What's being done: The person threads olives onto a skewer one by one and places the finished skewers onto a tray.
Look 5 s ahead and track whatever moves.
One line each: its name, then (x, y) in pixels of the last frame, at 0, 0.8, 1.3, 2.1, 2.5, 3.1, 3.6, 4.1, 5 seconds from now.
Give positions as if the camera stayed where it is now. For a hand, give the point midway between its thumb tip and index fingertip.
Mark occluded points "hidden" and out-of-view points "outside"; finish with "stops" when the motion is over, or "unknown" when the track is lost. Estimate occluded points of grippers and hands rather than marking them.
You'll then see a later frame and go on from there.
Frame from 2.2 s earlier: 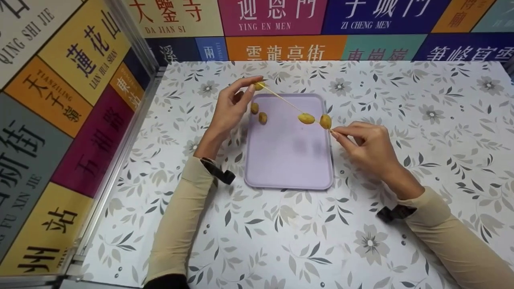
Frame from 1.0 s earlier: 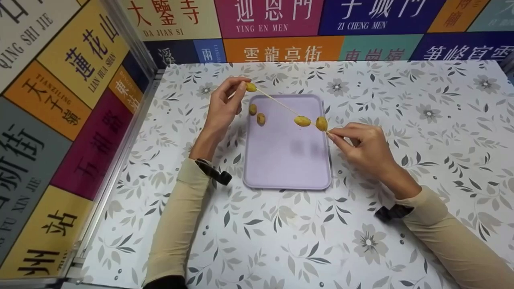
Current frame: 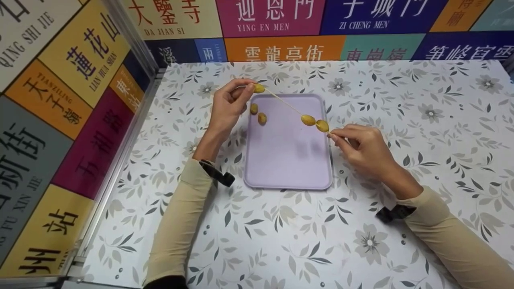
green olive: (259, 88) (267, 93) (280, 99) (277, 98) (276, 96) (248, 80) (250, 81) (258, 86) (274, 94)
left hand: (259, 82) (268, 88) (279, 95) (281, 89) (277, 88) (250, 70) (253, 70) (260, 78) (276, 86)

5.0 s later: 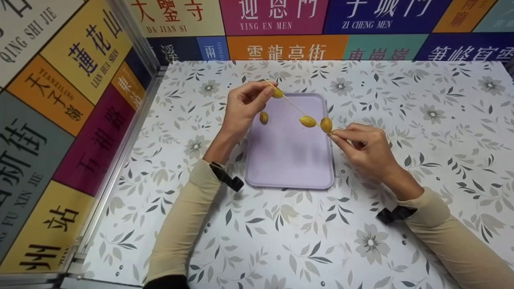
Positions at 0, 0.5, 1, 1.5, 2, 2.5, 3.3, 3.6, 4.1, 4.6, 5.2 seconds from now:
wooden skewer with olives: (299, 109) (300, 109) (303, 109) (303, 109) (303, 109) (303, 109) (300, 110) (299, 111) (299, 111) (303, 110) (309, 102)
green olive: (277, 93) (283, 97) (289, 99) (292, 100) (294, 100) (297, 101) (296, 104) (297, 105) (299, 106) (302, 104) (309, 95)
left hand: (279, 85) (285, 90) (291, 92) (295, 94) (297, 95) (301, 94) (302, 98) (303, 101) (305, 101) (306, 99) (275, 93)

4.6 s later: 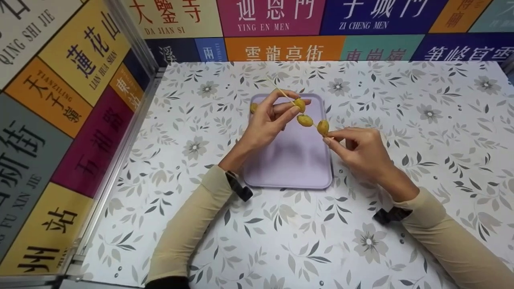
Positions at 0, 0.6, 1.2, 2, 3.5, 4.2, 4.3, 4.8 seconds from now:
wooden skewer with olives: (300, 110) (307, 102) (303, 103) (302, 103) (289, 112) stops
green olive: (300, 104) (306, 95) (303, 98) (302, 98) (292, 111) (290, 111) (291, 112) (294, 108)
green olive: hidden (262, 118) (262, 119) (259, 97) (251, 84) (249, 85) (251, 85) (254, 83)
left hand: (304, 99) (273, 93) (269, 117) (265, 90) (255, 80) stops

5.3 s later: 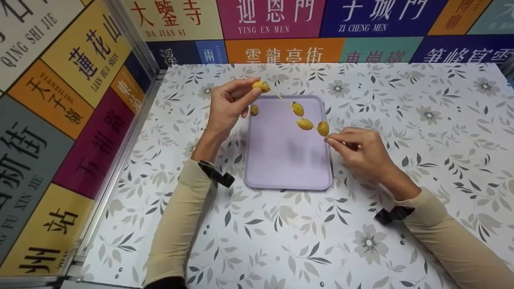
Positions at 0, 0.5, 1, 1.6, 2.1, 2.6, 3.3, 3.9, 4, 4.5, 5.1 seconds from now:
green olive: (261, 87) (268, 92) (275, 98) (277, 101) (279, 101) (279, 100) (278, 99) (276, 102) stops
green olive: (254, 110) (254, 110) hidden hidden hidden hidden hidden (257, 114) (258, 114) (261, 121) (261, 112)
left hand: (263, 83) (271, 88) (277, 95) (280, 97) (281, 98) (281, 97) (262, 104) (261, 111) (262, 112) (265, 117) (267, 109)

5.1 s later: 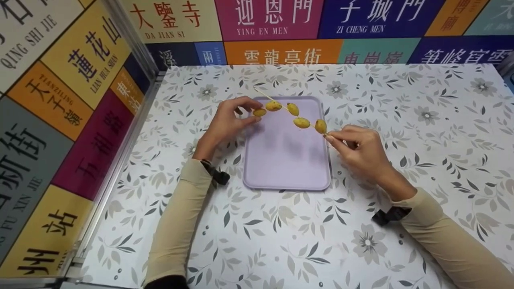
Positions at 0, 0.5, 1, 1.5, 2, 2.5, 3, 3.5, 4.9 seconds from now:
wooden skewer with olives: (291, 112) (291, 112) (288, 115) (287, 118) (288, 116) (290, 115) (291, 115) (291, 114) (287, 124)
green olive: (259, 112) (251, 96) (246, 94) (246, 94) (248, 92) (252, 91) (259, 92) (263, 93) (272, 88)
left hand: (266, 109) (257, 92) (249, 89) (250, 87) (252, 86) (257, 90) (263, 90) (267, 92) (268, 85)
right hand: (331, 134) (331, 135) (330, 137) (329, 138) (330, 135) (331, 134) (332, 136) (331, 136) (308, 158)

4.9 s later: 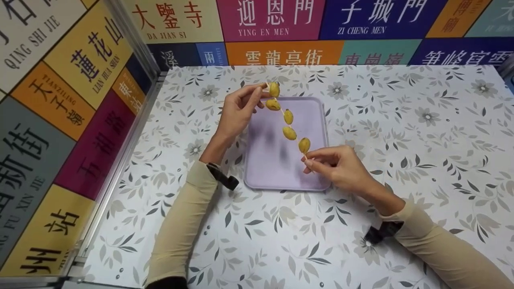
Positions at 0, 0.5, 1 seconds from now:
green olive: (273, 104) (281, 104) (285, 112)
green olive: (274, 89) (285, 95) (291, 107)
left hand: (269, 86) (257, 107) (258, 112)
right hand: (309, 159) (305, 151) (299, 144)

